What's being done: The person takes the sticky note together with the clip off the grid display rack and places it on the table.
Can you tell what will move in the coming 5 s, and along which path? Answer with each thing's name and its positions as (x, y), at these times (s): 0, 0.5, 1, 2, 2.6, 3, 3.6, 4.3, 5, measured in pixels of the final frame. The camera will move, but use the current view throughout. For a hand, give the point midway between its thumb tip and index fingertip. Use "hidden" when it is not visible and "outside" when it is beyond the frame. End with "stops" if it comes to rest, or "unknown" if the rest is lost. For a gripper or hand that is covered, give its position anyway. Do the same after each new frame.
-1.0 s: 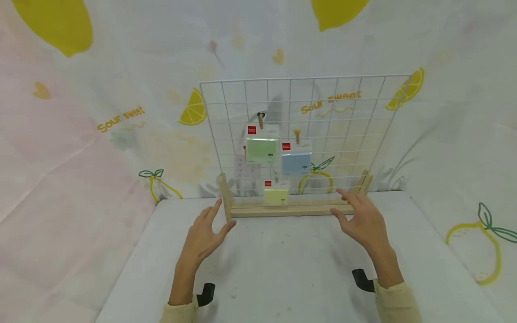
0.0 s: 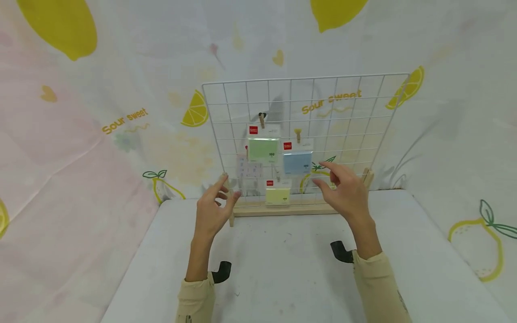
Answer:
left hand: (229, 185) (237, 179) (241, 173) (245, 161) (244, 155) (245, 153) (246, 150) stops
right hand: (312, 173) (306, 164) (294, 156) (270, 135) (263, 123) (255, 118) (254, 115) (254, 118) (253, 119)

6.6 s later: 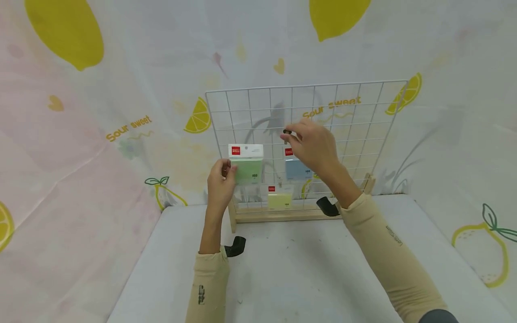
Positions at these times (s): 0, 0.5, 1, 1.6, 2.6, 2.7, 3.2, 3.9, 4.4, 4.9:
green sticky note pack: (246, 164) (233, 177) (222, 190) (213, 202) (213, 227) (213, 229) (213, 235) (214, 242) (215, 245) (214, 248)
wooden clip with black decoration: (288, 133) (306, 148) (320, 163) (340, 184) (360, 211) (362, 214) (370, 223) (373, 232) stops
left hand: (230, 167) (217, 179) (206, 193) (196, 205) (197, 227) (197, 228) (198, 233) (200, 239) (200, 243) (199, 247)
right hand: (279, 135) (296, 150) (311, 164) (328, 184) (351, 212) (353, 215) (362, 226) (365, 235) (367, 238) (370, 236)

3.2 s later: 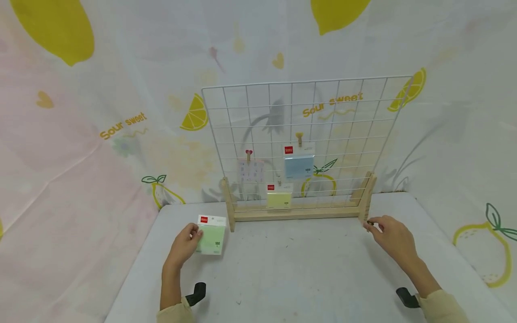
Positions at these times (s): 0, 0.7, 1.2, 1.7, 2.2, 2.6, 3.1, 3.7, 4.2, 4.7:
green sticky note pack: (211, 235) (212, 242) (213, 246) (212, 248) stops
wooden clip with black decoration: (372, 223) (374, 232) (375, 234) (376, 234) (375, 237) stops
left hand: (195, 233) (197, 239) (198, 243) (197, 247) (196, 249) (195, 249) (199, 238) (209, 217) (219, 208) (235, 198)
right hand: (363, 226) (366, 235) (368, 237) (371, 236) (374, 238) (375, 238) (373, 223) (369, 209) (362, 198) (347, 183)

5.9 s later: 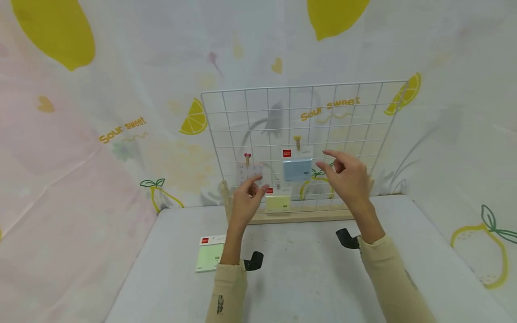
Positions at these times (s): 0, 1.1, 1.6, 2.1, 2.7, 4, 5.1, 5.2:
blue sticky note pack: (297, 165) (297, 165) (297, 165) (297, 165) (297, 167) (297, 167) (285, 179) (281, 179)
wooden clip with yellow decoration: (297, 142) (297, 142) (297, 142) (297, 140) (297, 140) (303, 140) (294, 154) (294, 154)
left hand: (262, 182) (278, 174) (281, 172) (283, 173) (283, 173) (283, 173) (269, 183) (268, 184)
right hand: (316, 159) (296, 143) (292, 139) (291, 137) (291, 138) (295, 137) (287, 157) (287, 158)

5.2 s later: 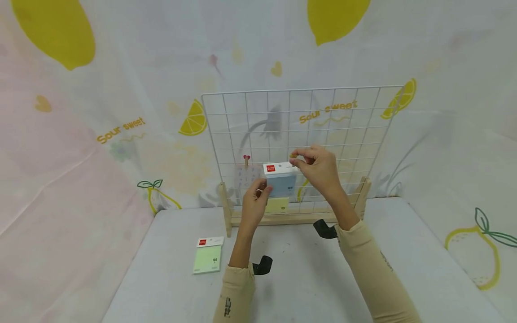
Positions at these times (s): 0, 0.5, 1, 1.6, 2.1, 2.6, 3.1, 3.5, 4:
blue sticky note pack: (280, 180) (271, 184) (258, 187) (251, 190) (243, 196) (232, 205) (220, 211) (215, 216) (206, 222)
wooden clip with yellow decoration: (293, 156) (298, 163) (307, 171) (315, 178) (327, 187) (334, 197) (345, 208) (352, 214) (360, 221)
left hand: (267, 186) (256, 191) (245, 194) (237, 198) (229, 204) (217, 211) (206, 216) (200, 219) (191, 226)
right hand: (287, 160) (291, 167) (300, 174) (309, 181) (319, 190) (329, 199) (337, 210) (347, 215) (355, 222)

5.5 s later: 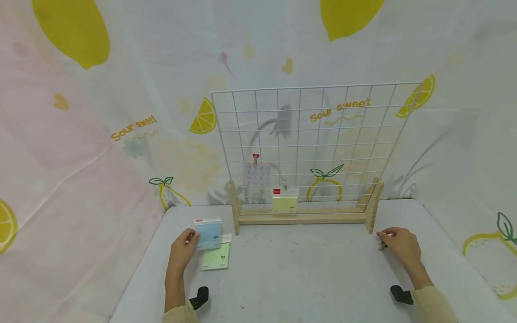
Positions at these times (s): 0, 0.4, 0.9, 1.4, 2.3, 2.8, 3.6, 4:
left hand: (192, 236) (190, 239) (190, 247) (189, 246) (194, 223) (204, 215) (216, 204) (221, 199)
right hand: (379, 236) (381, 237) (380, 237) (382, 230) (365, 207) (350, 198) (327, 188) (317, 185)

